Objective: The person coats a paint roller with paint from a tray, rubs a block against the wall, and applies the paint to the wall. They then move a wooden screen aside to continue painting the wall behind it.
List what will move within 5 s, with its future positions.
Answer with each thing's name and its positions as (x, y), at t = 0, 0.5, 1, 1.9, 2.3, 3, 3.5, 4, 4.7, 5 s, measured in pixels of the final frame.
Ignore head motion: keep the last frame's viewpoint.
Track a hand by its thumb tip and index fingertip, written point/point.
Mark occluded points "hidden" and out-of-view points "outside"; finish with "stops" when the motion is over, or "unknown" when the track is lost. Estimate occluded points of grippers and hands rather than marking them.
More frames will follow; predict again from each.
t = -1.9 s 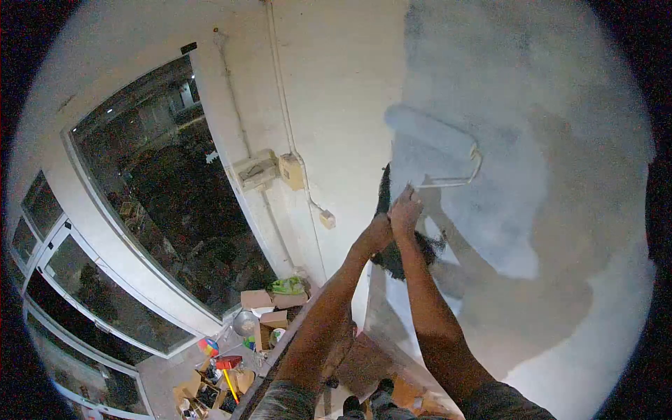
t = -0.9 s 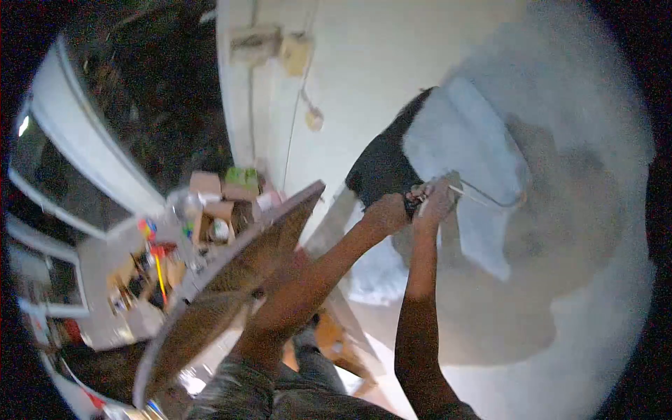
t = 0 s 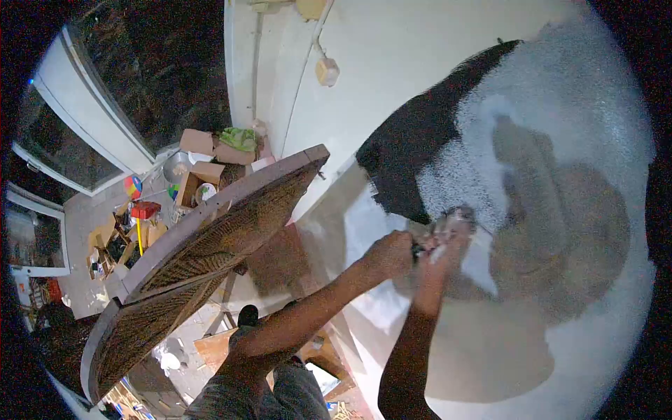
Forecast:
paint roller: (536, 189) (437, 214) (470, 215) (429, 207) (513, 199) (500, 171) (413, 204) (538, 187) (383, 212) (391, 211)
left hand: (415, 257)/(402, 254) (344, 252)/(338, 251) (383, 248)/(370, 249) (354, 244)/(346, 241) (401, 241)/(386, 236) (402, 244)/(389, 236) (331, 244)/(326, 240) (407, 231)/(397, 224) (308, 246)/(304, 244) (311, 260)/(308, 260)
right hand: (455, 221)/(444, 209) (385, 232)/(377, 241) (417, 230)/(407, 240) (391, 225)/(380, 222) (458, 218)/(444, 231) (432, 206)/(424, 216) (369, 221)/(361, 227) (467, 207)/(453, 221) (339, 227)/(333, 234) (347, 232)/(343, 242)

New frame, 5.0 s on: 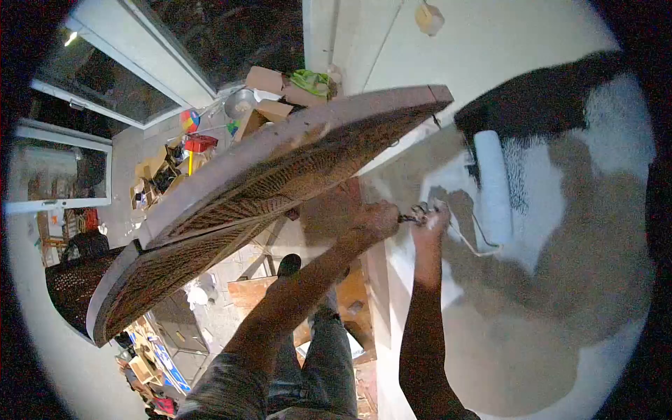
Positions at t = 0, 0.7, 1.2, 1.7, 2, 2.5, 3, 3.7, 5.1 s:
paint roller: (494, 189) (468, 188) (548, 195) (500, 186) (485, 182) (482, 180) (453, 172) (625, 205) (587, 125)
left hand: (392, 223)/(387, 222) (381, 215)/(378, 212) (405, 214)/(400, 207) (390, 213)/(386, 210) (383, 205)/(378, 202) (379, 201)/(375, 200) (377, 188)/(374, 188) (482, 226)/(466, 220) (503, 175)/(483, 171)
right hand: (439, 199)/(434, 210) (420, 195)/(416, 203) (486, 199)/(476, 217) (441, 190)/(432, 199) (436, 185)/(429, 196) (428, 181)/(424, 195) (416, 172)/(411, 179) (561, 189)/(548, 219) (541, 158)/(530, 158)

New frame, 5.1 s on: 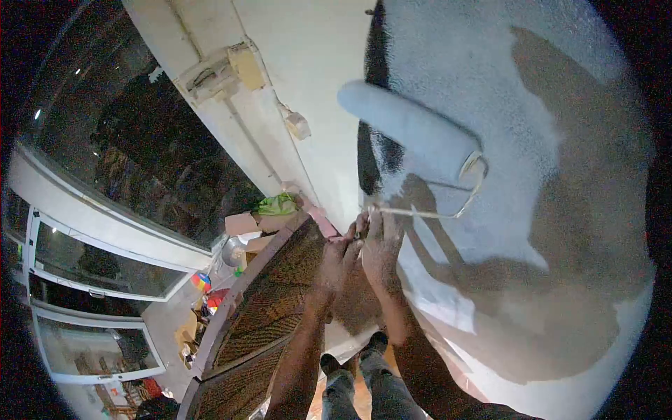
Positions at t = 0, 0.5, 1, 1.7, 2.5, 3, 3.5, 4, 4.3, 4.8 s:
paint roller: (410, 126) (401, 193) (398, 66) (416, 48) (424, 38) (404, 188) (401, 170) (406, 214) (393, 164) (410, 182)
left hand: (358, 242)/(353, 244) (352, 276)/(347, 279) (341, 227)/(332, 220) (350, 222)/(347, 220) (369, 223)/(359, 220) (358, 281)/(356, 278) (333, 272)/(333, 271) (366, 298)/(362, 296) (366, 276)/(359, 272) (392, 287)/(385, 282)
right hand: (373, 209)/(367, 215) (368, 248)/(366, 252) (352, 163)/(345, 176) (373, 158)/(370, 171) (388, 149)/(380, 168) (379, 243)/(374, 252) (371, 231)/(363, 240) (380, 263)/(376, 268) (372, 228)/(367, 240) (389, 245)/(385, 254)

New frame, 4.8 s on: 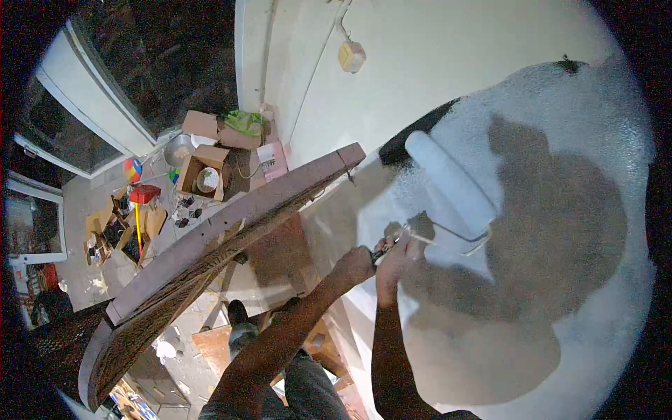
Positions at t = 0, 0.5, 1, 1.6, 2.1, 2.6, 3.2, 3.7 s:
paint roller: (453, 182) (466, 119) (448, 171) (437, 179) (419, 128) (397, 131) (388, 152) (397, 201)
left hand: (373, 270)/(365, 261) (401, 248)/(384, 246) (389, 279)/(372, 282) (398, 291)/(387, 289) (397, 257)/(394, 260) (383, 261)/(382, 255) (397, 261)/(395, 259) (397, 292)/(390, 296)
right hand: (407, 230)/(397, 237) (429, 184)/(422, 196) (411, 225)/(404, 232) (410, 237)/(405, 245) (404, 183)/(397, 193) (388, 186)/(386, 197) (388, 199)/(390, 207) (384, 249)/(381, 251)

